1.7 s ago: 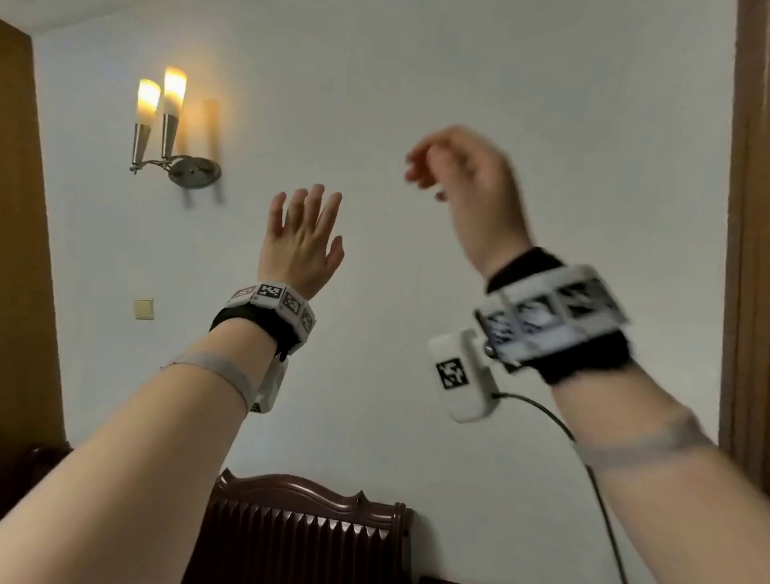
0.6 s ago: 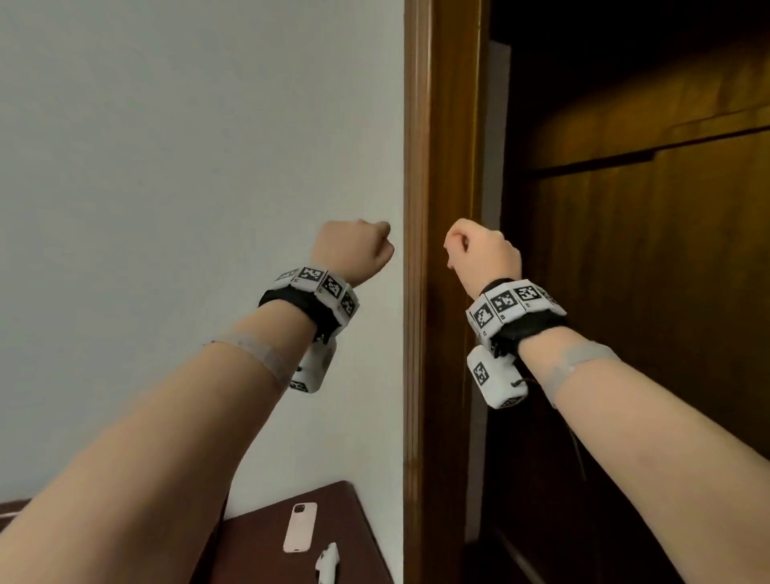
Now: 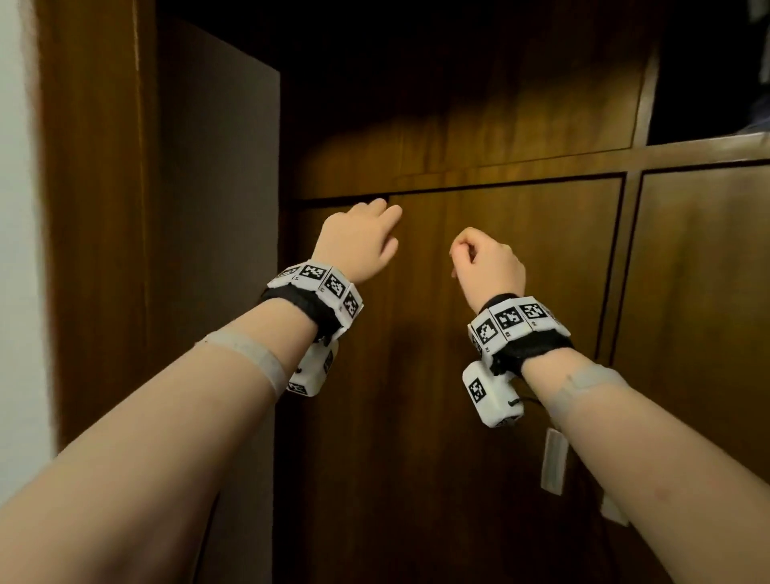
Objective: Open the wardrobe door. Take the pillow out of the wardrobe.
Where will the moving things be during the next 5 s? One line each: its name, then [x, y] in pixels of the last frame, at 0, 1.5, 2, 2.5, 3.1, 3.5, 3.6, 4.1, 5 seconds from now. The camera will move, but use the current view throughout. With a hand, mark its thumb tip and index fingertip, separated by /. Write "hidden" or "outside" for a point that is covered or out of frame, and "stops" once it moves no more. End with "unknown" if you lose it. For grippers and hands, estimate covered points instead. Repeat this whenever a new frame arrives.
brown wooden sliding wardrobe door: [523, 82] [487, 94] [466, 97] [451, 100] [412, 101] [402, 103] stops
yellow floral pillow: hidden [525, 161] [525, 161] [525, 161] [488, 161] [474, 159] [470, 157] [460, 162] [494, 170]
left hand: [395, 231]/[392, 211] [510, 166]/[512, 145] [526, 158]/[540, 133] [502, 158]/[507, 142] [451, 161]/[446, 150] [467, 160]/[449, 123] [458, 155]/[446, 122] [454, 153]/[444, 144] [444, 210]/[429, 204]
right hand: [465, 240]/[449, 251] [547, 164]/[572, 135] [540, 155]/[550, 139] [532, 141]/[523, 136] [524, 150]/[540, 129] [544, 118]/[548, 119] [545, 117]/[548, 121] [540, 119]/[537, 140] [550, 158]/[558, 189]

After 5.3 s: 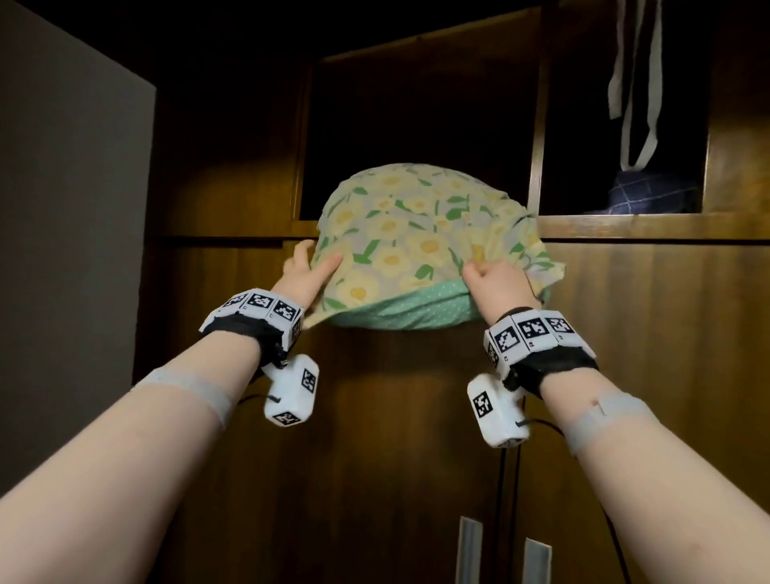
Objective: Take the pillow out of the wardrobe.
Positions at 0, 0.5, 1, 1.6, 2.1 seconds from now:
yellow floral pillow: [415, 244] [409, 264] [382, 271] [313, 277] [225, 331]
left hand: [341, 251]/[318, 243] [390, 246]/[341, 244] [365, 262]/[315, 257] [300, 277]/[268, 243] [198, 285]/[178, 282]
right hand: [470, 258]/[473, 295] [489, 267]/[529, 254] [440, 257]/[520, 257] [406, 257]/[430, 261] [302, 284]/[342, 282]

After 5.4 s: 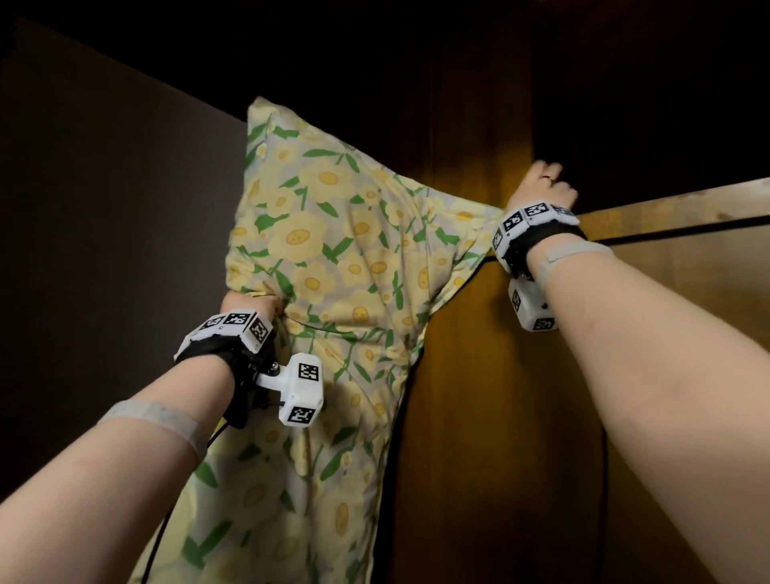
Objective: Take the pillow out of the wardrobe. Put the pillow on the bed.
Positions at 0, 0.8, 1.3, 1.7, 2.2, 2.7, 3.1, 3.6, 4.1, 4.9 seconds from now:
brown wooden sliding wardrobe door: [479, 114] [630, 35] outside outside hidden hidden hidden hidden hidden hidden
yellow floral pillow: [331, 343] [330, 380] [278, 495] outside hidden hidden hidden hidden hidden hidden
left hand: [279, 304]/[262, 306] [299, 326]/[279, 329] [234, 374]/[234, 352] [165, 514]/[168, 486] unknown
right hand: [526, 197]/[540, 161] [566, 228]/[588, 202] [399, 371]/[441, 412] [423, 477]/[451, 491] outside unknown

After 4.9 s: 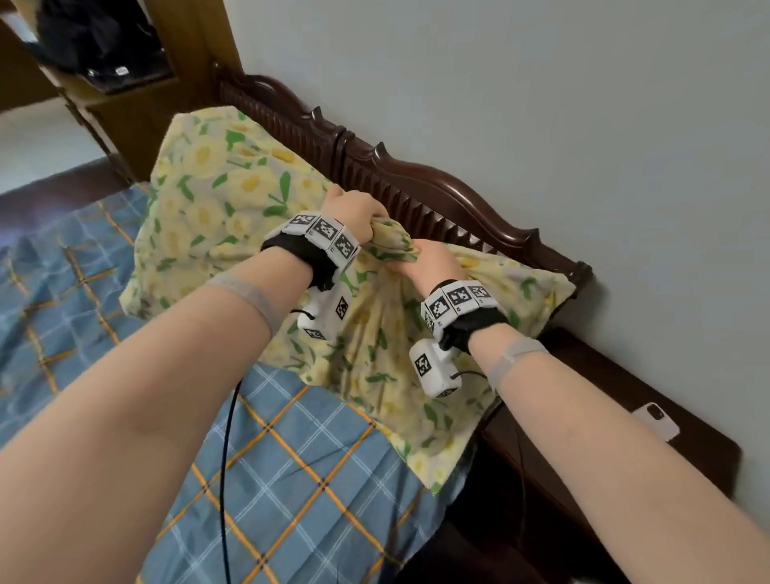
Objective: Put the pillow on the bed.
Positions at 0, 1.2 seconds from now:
yellow floral pillow: [343, 289] [373, 332]
left hand: [360, 220]/[387, 226] [321, 335]/[317, 317]
right hand: [381, 256]/[392, 266] [412, 312]/[432, 315]

